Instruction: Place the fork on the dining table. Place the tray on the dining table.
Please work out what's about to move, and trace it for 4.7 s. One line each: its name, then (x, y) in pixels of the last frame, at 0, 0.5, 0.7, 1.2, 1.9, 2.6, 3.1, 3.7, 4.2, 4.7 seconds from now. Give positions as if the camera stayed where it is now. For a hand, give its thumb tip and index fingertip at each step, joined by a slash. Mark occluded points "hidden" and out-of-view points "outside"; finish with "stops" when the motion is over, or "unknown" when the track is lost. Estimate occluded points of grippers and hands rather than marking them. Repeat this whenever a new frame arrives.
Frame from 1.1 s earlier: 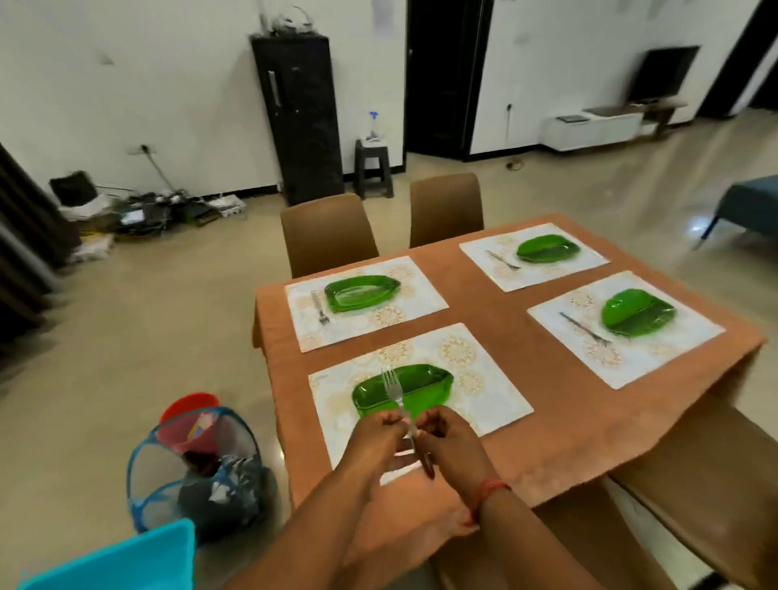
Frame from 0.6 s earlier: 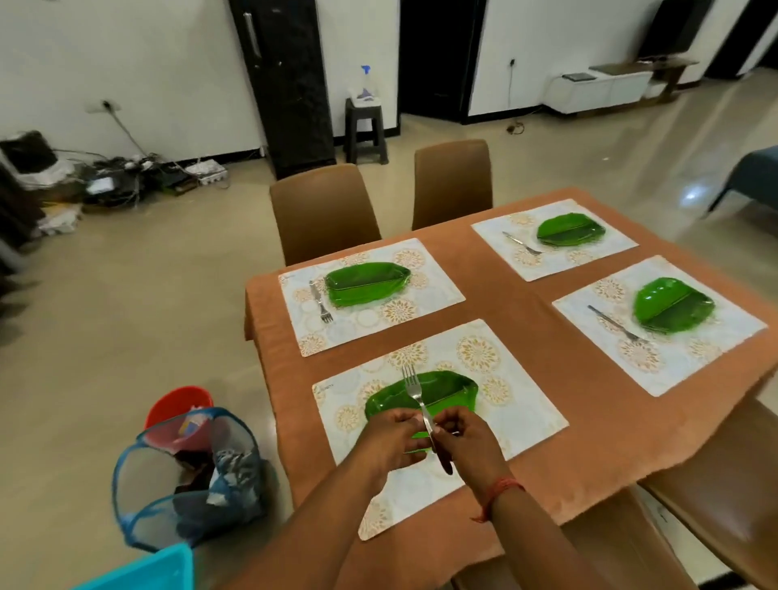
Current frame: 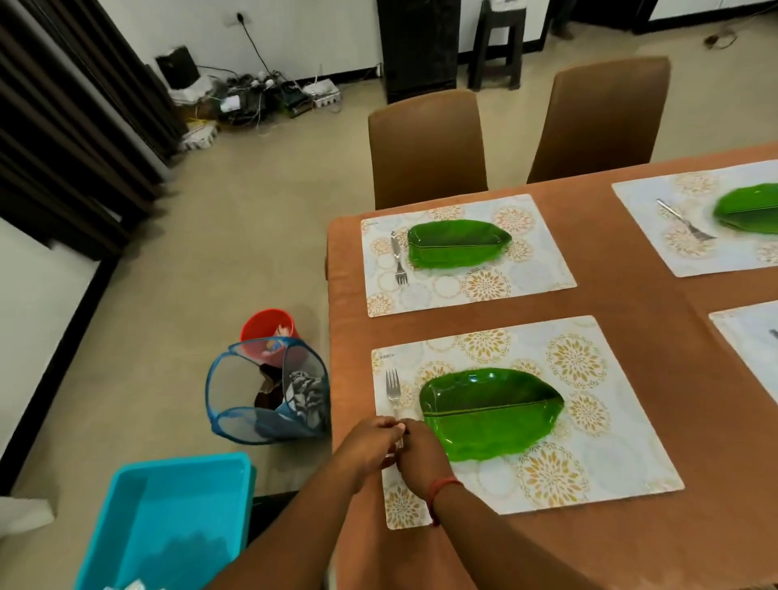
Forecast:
silver fork: (397, 417) (422, 408) stops
ornate silver tray with snack packets: hidden hidden hidden (138, 589) (138, 589) outside outside outside (241, 353) (612, 287)
left hand: (403, 427)/(409, 424) (426, 418)/(434, 421) (420, 420)/(430, 430) (421, 424)/(426, 418) (380, 434)/(387, 426) outside outside outside (198, 303)/(213, 308) (509, 229)/(508, 237)
right hand: (407, 446)/(389, 430) (422, 433)/(415, 416) (421, 437)/(413, 417) (450, 425)/(452, 413) (420, 414)/(430, 412) outside/(192, 585) outside outside (384, 318)/(379, 314) (748, 304)/(752, 300)

